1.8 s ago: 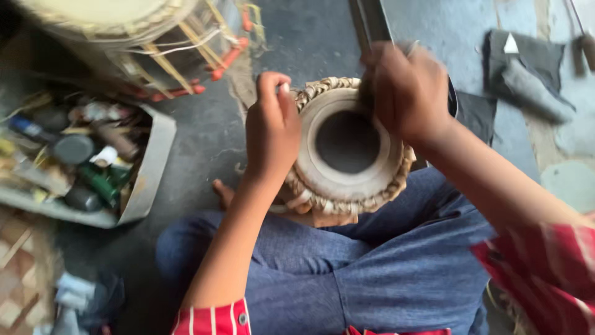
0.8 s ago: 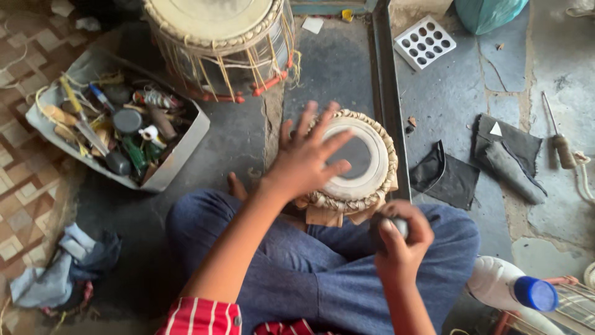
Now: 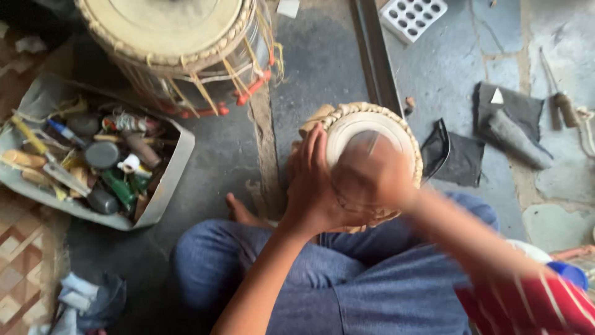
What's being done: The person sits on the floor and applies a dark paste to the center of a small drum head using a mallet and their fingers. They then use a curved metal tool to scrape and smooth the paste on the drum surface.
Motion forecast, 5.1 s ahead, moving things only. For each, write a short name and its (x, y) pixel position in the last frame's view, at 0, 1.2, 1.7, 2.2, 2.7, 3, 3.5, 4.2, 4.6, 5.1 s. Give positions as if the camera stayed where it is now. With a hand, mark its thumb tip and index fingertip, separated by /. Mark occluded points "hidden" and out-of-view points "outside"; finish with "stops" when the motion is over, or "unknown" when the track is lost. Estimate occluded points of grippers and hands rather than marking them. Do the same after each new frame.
small tabla drum: (365, 163) (358, 167) (365, 162) (358, 158) (350, 157) (348, 158) (345, 167) (351, 171) (349, 177) (349, 177)
round black polishing stone: hidden hidden hidden hidden (385, 283) (402, 226) (374, 146) (378, 132) (380, 124) hidden
left hand: (372, 221)/(317, 137) (371, 219)/(325, 153) (376, 214)/(327, 148) (365, 203)/(325, 140) (358, 212)/(345, 148) (356, 207)/(355, 145) (347, 181)/(336, 144) (320, 149)/(316, 122) (315, 150)/(313, 125) (314, 153)/(314, 129)
right hand: (364, 144)/(361, 126) (356, 167)/(354, 147) (353, 175)/(353, 154) (339, 176)/(339, 153) (359, 240)/(360, 233) (376, 209)/(376, 201) (354, 147)/(358, 137) (331, 189)/(336, 173) (348, 164)/(356, 145) (336, 205)/(339, 180)

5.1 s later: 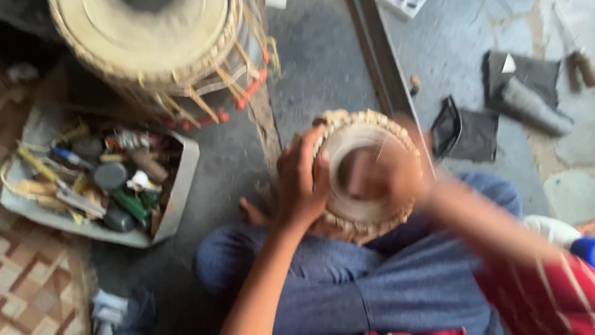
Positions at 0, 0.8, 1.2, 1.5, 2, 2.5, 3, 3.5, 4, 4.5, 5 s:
small tabla drum: (363, 175) (363, 174) (359, 163) (353, 165) (345, 171) (340, 184) (336, 188) (337, 183) stops
curved metal scraper: (458, 126) (458, 126) (458, 126) (458, 126) (458, 126) (449, 119) (448, 138) (461, 167) (475, 122) stops
black cloth with dark paste: (466, 133) (466, 133) (466, 133) (466, 133) (466, 133) (466, 133) (466, 133) (445, 133) stops
left hand: (325, 154)/(321, 128) (315, 148)/(312, 121) (313, 141)/(307, 117) (358, 175)/(350, 141) (401, 226)/(362, 159) (384, 255)/(350, 178) (380, 246)/(353, 187) (378, 237)/(354, 186) (377, 236)/(359, 186) (375, 241)/(356, 192) (380, 237)/(362, 190)
right hand: (352, 204)/(352, 178) (349, 210)/(347, 177) (341, 190)/(336, 164) (344, 239)/(354, 234) (393, 218)/(398, 217) (432, 139)/(462, 129) (428, 126)/(435, 131) (454, 144)/(465, 141) (453, 150)/(446, 120) (451, 161)/(436, 130) (453, 155)/(436, 125)

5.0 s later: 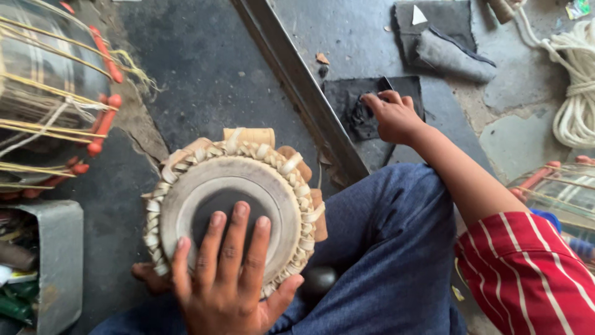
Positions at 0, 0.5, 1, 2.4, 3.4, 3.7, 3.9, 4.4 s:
right hand: (388, 126)/(364, 97) (390, 136)/(364, 113) (391, 144)/(365, 112) (391, 139)/(367, 107) (390, 121)/(371, 99) (387, 126)/(364, 105) (389, 124)/(368, 109) (399, 118)/(407, 108)

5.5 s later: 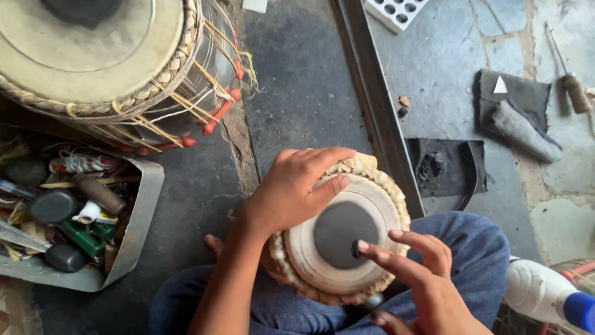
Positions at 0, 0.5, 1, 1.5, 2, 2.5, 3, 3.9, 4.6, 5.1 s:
left hand: (351, 180)/(354, 149) (354, 187)/(358, 159) (352, 188)/(353, 158) (350, 187)/(351, 159) (347, 185)/(348, 158) stops
right hand: (379, 300)/(390, 245) (354, 311)/(369, 249) (365, 334)/(362, 257) (386, 334)/(385, 246) outside/(363, 254) outside/(357, 247) outside/(352, 241) (356, 286)/(348, 249) (358, 292)/(353, 258) (360, 290)/(359, 254)

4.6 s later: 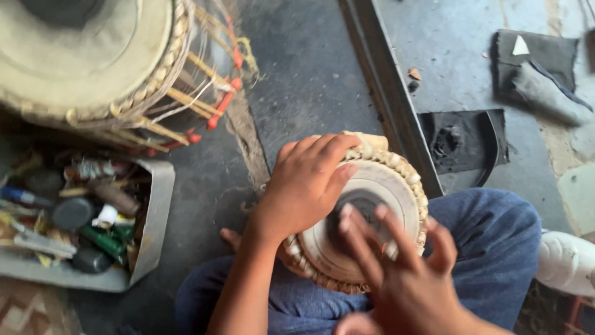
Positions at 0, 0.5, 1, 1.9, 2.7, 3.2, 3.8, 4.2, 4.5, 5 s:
left hand: (353, 168)/(355, 141) (352, 169)/(354, 140) (348, 168)/(346, 136) (348, 167)/(345, 139) (346, 163)/(347, 139) (348, 164)/(348, 140) (348, 165)/(349, 141) (346, 164)/(348, 141) (346, 162)/(347, 140) (342, 160)/(344, 140)
right hand: (377, 274)/(370, 241) (379, 272)/(375, 236) (355, 300)/(359, 245) (357, 290)/(359, 238) (345, 303)/(364, 225) (367, 271)/(365, 227) (349, 286)/(367, 216) (359, 283)/(365, 232) (375, 272)/(369, 234) (507, 208)/(520, 177)

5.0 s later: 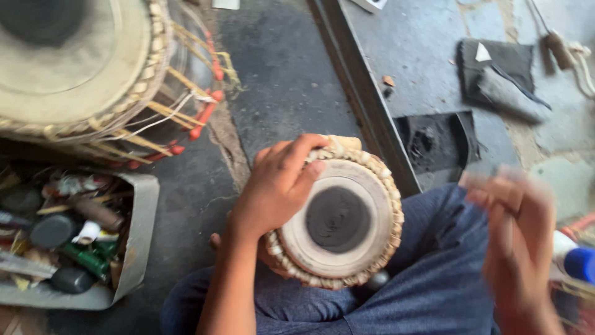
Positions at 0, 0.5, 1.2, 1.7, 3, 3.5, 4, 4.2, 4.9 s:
left hand: (320, 163)/(321, 144) (311, 170)/(313, 148) (314, 168)/(313, 148) (306, 167)/(290, 162) (318, 168)/(317, 150) (316, 169)/(316, 150) (310, 168)/(310, 151) (289, 169)/(276, 165) (319, 159)/(325, 141)
right hand: (475, 201)/(485, 171) (440, 163)/(418, 143) (436, 165)/(436, 140) (375, 215)/(384, 194) (346, 266)/(341, 243) (339, 266)/(339, 244) (363, 270)/(385, 216) (373, 212)/(401, 157) (358, 258)/(342, 230)

